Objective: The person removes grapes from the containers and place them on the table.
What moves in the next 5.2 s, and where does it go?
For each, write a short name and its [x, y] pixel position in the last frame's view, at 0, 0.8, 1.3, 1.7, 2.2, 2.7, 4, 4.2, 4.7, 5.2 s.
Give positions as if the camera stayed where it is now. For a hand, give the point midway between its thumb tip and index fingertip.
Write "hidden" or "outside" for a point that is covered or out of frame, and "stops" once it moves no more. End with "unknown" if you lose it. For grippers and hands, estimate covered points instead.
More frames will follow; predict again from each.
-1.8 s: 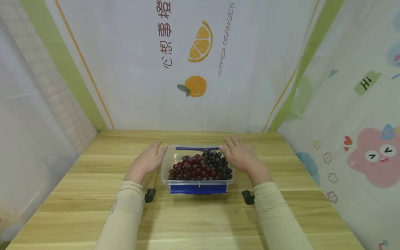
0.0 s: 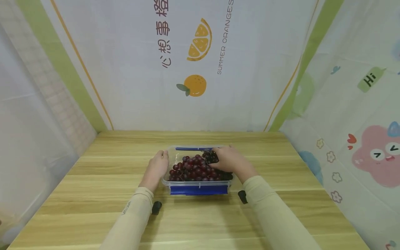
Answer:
right hand: [208, 158] [210, 157] [212, 153] [217, 151] [213, 160] [211, 160] [212, 160] [213, 159] [214, 156] [215, 154]

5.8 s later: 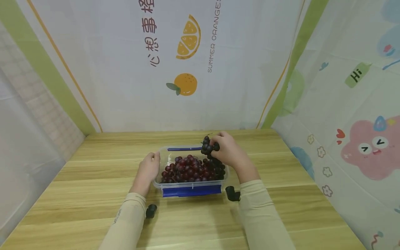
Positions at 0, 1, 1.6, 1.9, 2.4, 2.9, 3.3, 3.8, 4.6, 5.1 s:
bunch of black grapes: [213, 156] [215, 147] [215, 144] [216, 143] [218, 139] [223, 134] [226, 133] [230, 134] [237, 137] [238, 143]
right hand: [208, 151] [210, 143] [211, 141] [212, 139] [215, 135] [221, 130] [224, 130] [229, 131] [236, 133] [237, 138]

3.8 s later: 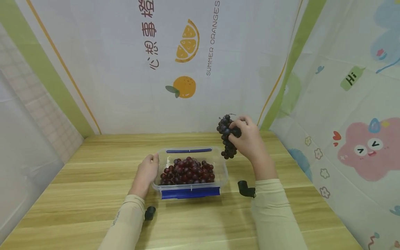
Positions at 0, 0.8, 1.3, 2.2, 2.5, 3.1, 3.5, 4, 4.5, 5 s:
bunch of black grapes: [228, 136] [235, 139] [236, 144] [237, 156] [238, 158] [240, 163] [241, 167] stops
right hand: [227, 133] [234, 135] [235, 140] [235, 150] [236, 152] [236, 156] [235, 160] stops

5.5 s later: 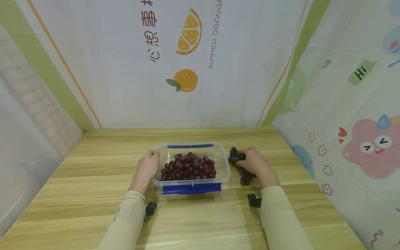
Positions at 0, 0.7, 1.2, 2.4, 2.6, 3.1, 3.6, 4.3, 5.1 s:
right hand: [235, 158] [236, 162] [237, 162] [238, 154] [236, 150] [229, 143] [217, 141] [183, 162] [183, 164]

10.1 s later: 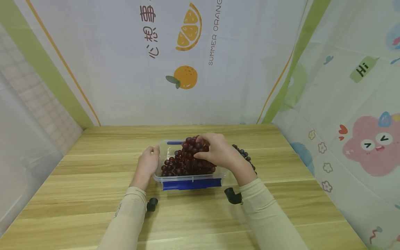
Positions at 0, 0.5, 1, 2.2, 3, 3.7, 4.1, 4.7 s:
bunch of red grapes: [197, 150] [197, 148] [199, 145] [206, 138] [215, 136] [225, 134] [231, 135] [238, 135]
right hand: [192, 151] [193, 148] [195, 146] [203, 136] [213, 134] [223, 132] [228, 132] [236, 132]

